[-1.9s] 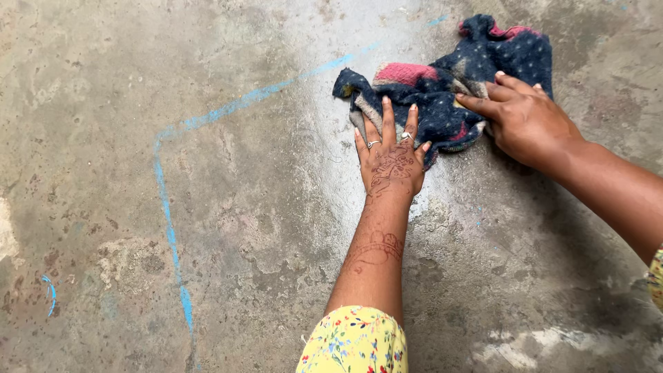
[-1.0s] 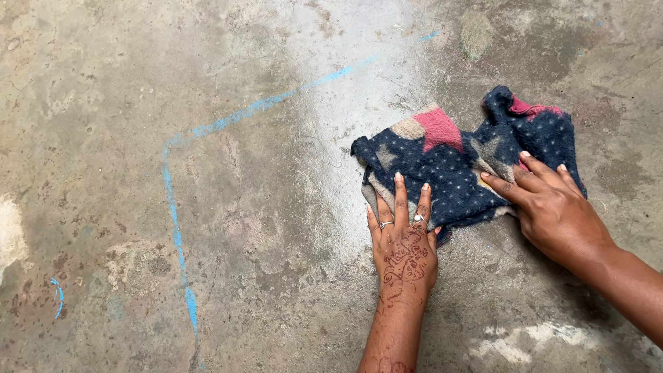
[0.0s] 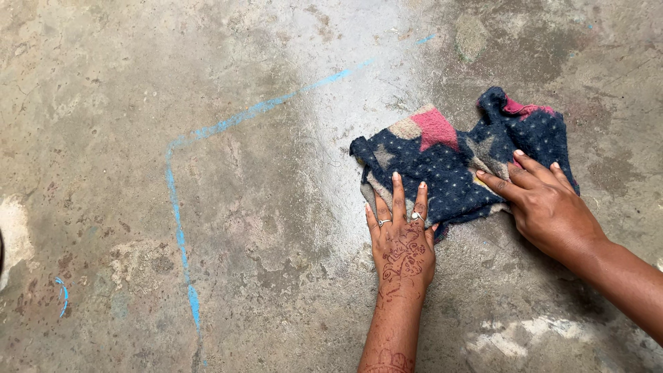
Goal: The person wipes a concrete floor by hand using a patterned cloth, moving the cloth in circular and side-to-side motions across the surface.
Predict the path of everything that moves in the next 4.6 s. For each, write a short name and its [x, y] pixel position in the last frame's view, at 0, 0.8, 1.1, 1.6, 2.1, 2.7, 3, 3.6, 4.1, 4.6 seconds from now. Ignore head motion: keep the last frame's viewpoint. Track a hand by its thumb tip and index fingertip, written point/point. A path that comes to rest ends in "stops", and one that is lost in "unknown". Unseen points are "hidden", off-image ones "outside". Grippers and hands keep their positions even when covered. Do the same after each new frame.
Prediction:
navy star-patterned cloth: [464, 165] [463, 163] [463, 162] [461, 162] [461, 162] [460, 159] [459, 158] [456, 164] [437, 184] [390, 202]
left hand: [435, 227]/[424, 183] [436, 225]/[422, 181] [435, 225]/[422, 181] [434, 224]/[420, 181] [433, 224]/[420, 181] [434, 220]/[419, 177] [433, 219]/[419, 177] [425, 225]/[414, 183] [405, 247]/[389, 207] [366, 268]/[345, 230]
right hand: [510, 197]/[481, 172] [509, 197]/[480, 170] [509, 195]/[480, 169] [508, 195]/[477, 169] [508, 196]/[478, 170] [506, 190]/[478, 166] [508, 187]/[478, 165] [502, 196]/[471, 169] [480, 211]/[447, 187] [432, 224]/[400, 202]

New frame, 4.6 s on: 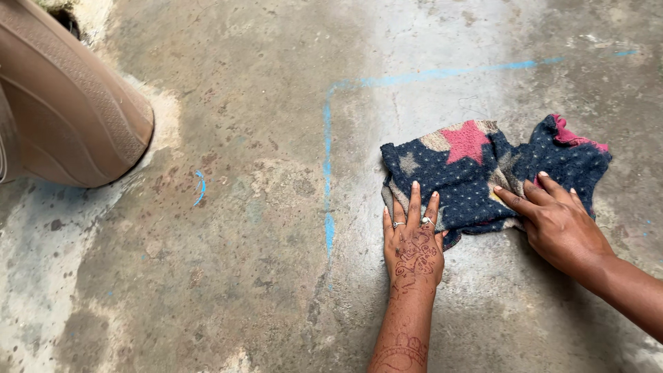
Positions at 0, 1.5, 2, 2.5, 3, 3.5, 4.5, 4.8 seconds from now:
navy star-patterned cloth: [489, 181] [379, 183] [349, 189] [363, 206] [430, 188] [537, 154] [592, 161] [579, 161]
left hand: [444, 232]/[435, 193] [348, 237]/[333, 202] [320, 247]/[303, 213] [343, 257]/[331, 221] [408, 235]/[400, 195] [499, 204]/[498, 161] [530, 205]/[537, 166] [511, 205]/[517, 167]
right hand: [525, 216]/[498, 186] [416, 215]/[387, 189] [392, 215]/[360, 197] [416, 229]/[381, 212] [491, 214]/[459, 195] [605, 190]/[569, 168] [637, 209]/[614, 176] [621, 206]/[594, 173]

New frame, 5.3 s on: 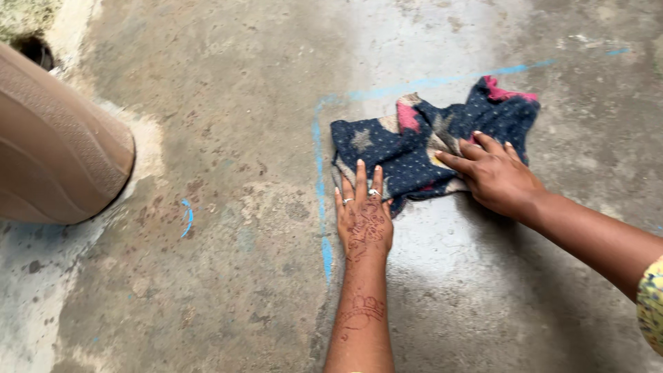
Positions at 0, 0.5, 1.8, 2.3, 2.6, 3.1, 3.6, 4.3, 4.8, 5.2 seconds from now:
navy star-patterned cloth: [429, 145] [257, 174] [378, 169] [360, 182] [375, 186] [390, 167] [317, 188] [318, 96] [477, 144] [377, 219]
left hand: [389, 201]/[377, 166] [243, 232]/[219, 208] [371, 210]/[351, 182] [346, 223]/[329, 194] [364, 225]/[349, 194] [392, 195]/[365, 167] [302, 230]/[280, 200] [307, 124]/[288, 98] [447, 174]/[441, 139] [344, 262]/[334, 223]
right hand: [465, 174]/[439, 153] [287, 193]/[268, 176] [441, 175]/[409, 169] [388, 183]/[384, 177] [418, 194]/[399, 174] [440, 179]/[415, 165] [357, 213]/[329, 197] [357, 110]/[337, 93] [517, 178]/[499, 149] [408, 262]/[390, 235]

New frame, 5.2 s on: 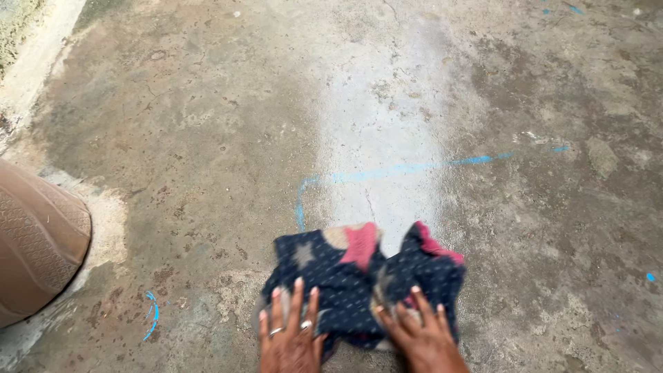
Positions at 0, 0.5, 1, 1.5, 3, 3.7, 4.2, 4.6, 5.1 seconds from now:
navy star-patterned cloth: [363, 285] [277, 247] [460, 170] [450, 280] [476, 288] [321, 319] [332, 319] [341, 312] [326, 347]
left hand: [326, 341]/[313, 291] [258, 285]/[238, 255] [436, 204]/[427, 165] [408, 324]/[408, 280] [430, 316]/[437, 280] [280, 359]/[283, 309] [274, 329]/[274, 299] [282, 315]/[268, 301] outside/[239, 350]
right hand: [401, 338]/[378, 304] [320, 271]/[292, 250] [497, 208]/[484, 174] [489, 334]/[464, 294] [519, 346]/[495, 310] outside/[337, 339] [398, 301]/[389, 299] outside/[366, 343] [395, 293]/[390, 286]

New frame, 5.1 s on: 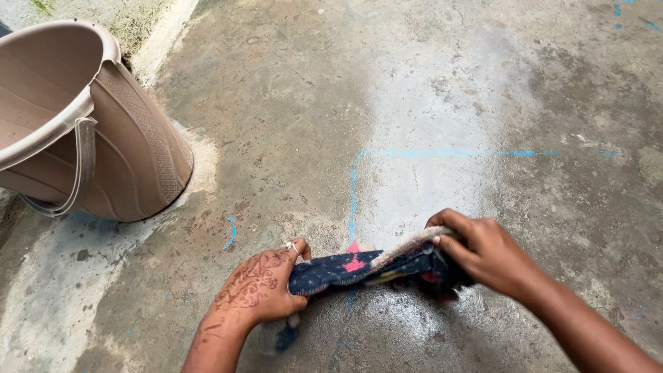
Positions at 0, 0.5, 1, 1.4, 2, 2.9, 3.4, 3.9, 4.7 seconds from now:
navy star-patterned cloth: [373, 269] [380, 280] [375, 254] [365, 191] [375, 241] [333, 229] [407, 195] [402, 293] [378, 197]
left hand: [307, 302]/[306, 256] [385, 284]/[362, 235] [375, 270]/[351, 227] [360, 196]/[343, 163] [358, 248]/[352, 215] [319, 229]/[309, 199] [396, 205]/[385, 171] [379, 301]/[378, 261] [363, 201]/[350, 171]
right hand: [436, 240]/[433, 239] [424, 266]/[424, 223] [400, 253]/[391, 221] [388, 190]/[381, 167] [394, 249]/[394, 221] [356, 236]/[345, 212] [435, 204]/[428, 180] [426, 313]/[424, 278] [408, 203]/[400, 182]

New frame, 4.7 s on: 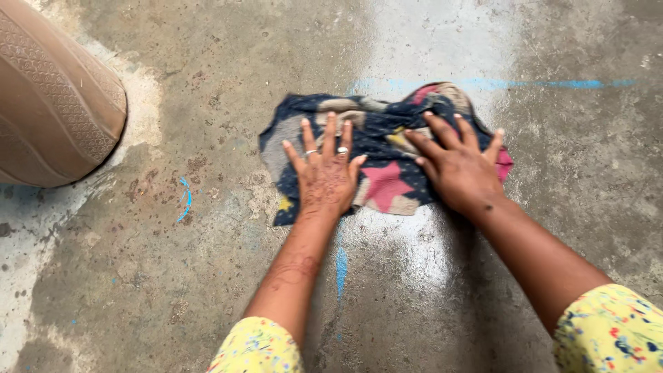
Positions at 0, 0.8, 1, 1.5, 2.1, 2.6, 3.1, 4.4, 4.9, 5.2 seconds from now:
navy star-patterned cloth: [381, 153] [362, 281] [323, 256] [386, 179] [390, 291] [335, 184] [365, 260] [348, 306] [296, 213] [309, 240]
left hand: [363, 158]/[347, 120] [334, 295]/[318, 250] [298, 264]/[276, 227] [365, 190]/[343, 150] [357, 309]/[343, 264] [312, 187]/[297, 155] [335, 282]/[317, 244] [318, 327]/[302, 285] [277, 222]/[264, 191] [292, 254]/[274, 220]
right hand: [418, 160]/[409, 133] [394, 299]/[380, 258] [365, 262]/[338, 238] [433, 185]/[412, 160] [438, 318]/[408, 285] [376, 190]/[348, 173] [415, 278]/[382, 249] [389, 330]/[361, 300] [327, 233]/[300, 215] [351, 265]/[324, 242]

